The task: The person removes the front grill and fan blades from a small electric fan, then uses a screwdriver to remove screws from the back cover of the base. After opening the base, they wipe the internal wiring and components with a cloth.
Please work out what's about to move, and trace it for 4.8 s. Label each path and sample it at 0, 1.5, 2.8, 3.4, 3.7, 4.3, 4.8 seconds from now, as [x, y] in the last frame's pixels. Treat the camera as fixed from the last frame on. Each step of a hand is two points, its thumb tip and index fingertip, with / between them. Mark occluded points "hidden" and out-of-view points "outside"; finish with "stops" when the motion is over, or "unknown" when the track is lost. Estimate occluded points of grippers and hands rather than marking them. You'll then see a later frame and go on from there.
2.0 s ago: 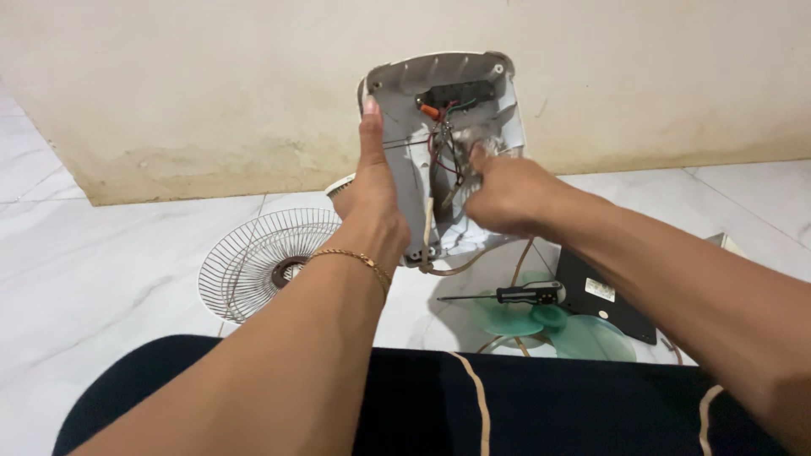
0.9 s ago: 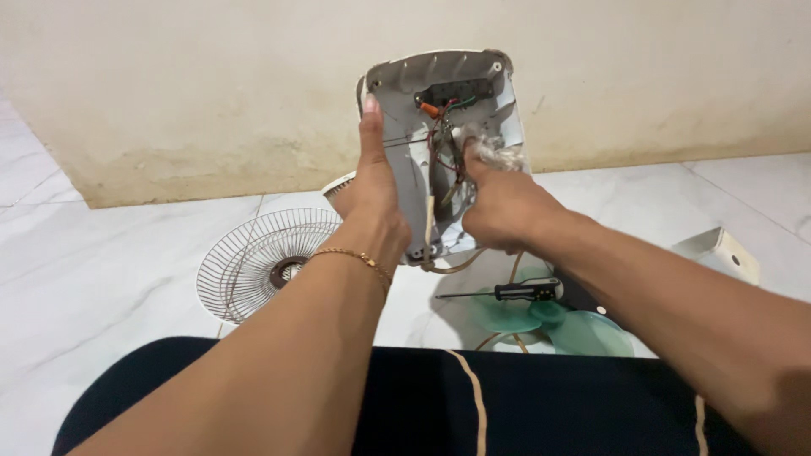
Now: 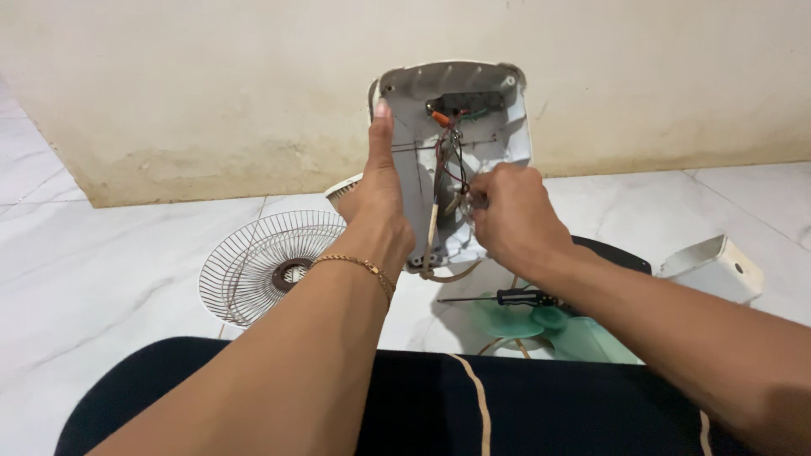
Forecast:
white fan body with open base: [452, 165] [451, 160] [457, 157] [458, 158] [453, 163] [431, 168] [442, 161]
small dirty white cloth: [470, 200] [405, 114] hidden hidden hidden [480, 106] [472, 162]
left hand: [385, 107]/[386, 146] [370, 123]/[397, 124] [376, 137]/[394, 165] [384, 133]/[402, 166] [386, 132]/[405, 167] [360, 119]/[375, 176] [373, 110]/[379, 172]
right hand: [485, 215]/[476, 201] [377, 168]/[378, 106] [376, 129]/[383, 126] [368, 142]/[380, 159] [368, 161]/[381, 176] [474, 136]/[463, 145] [464, 201]/[461, 196]

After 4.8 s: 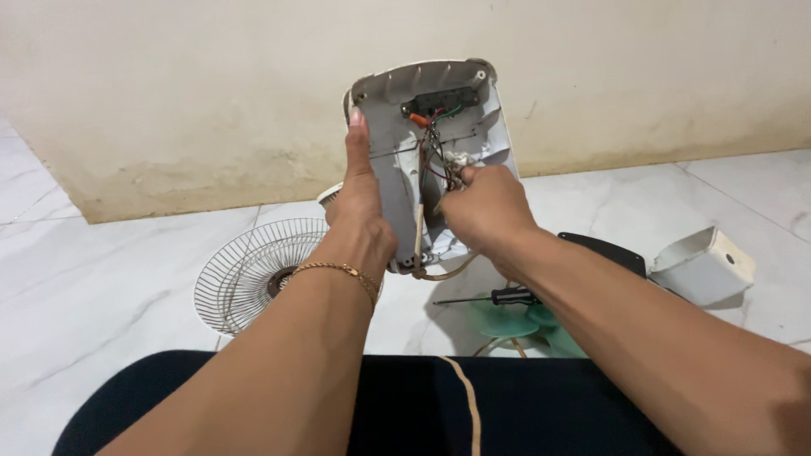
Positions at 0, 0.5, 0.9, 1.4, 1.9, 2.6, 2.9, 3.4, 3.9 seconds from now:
small dirty white cloth: [460, 165] [453, 157] [452, 158] [469, 193] [449, 239] [489, 200] [468, 257] [495, 196] [484, 208]
left hand: [359, 118]/[370, 178] [357, 125]/[365, 192] [354, 122]/[369, 175] [359, 121]/[377, 169] [369, 121]/[368, 180] [365, 119]/[370, 162] [368, 113]/[364, 182] [364, 114]/[362, 189] [361, 116]/[355, 194]
right hand: [453, 203]/[450, 199] [447, 191]/[436, 192] [445, 199]/[453, 154] [458, 220]/[471, 225] [460, 249]/[476, 243] [505, 192]/[493, 185] [487, 251]/[473, 244] [516, 186]/[516, 180] [504, 200]/[502, 196]

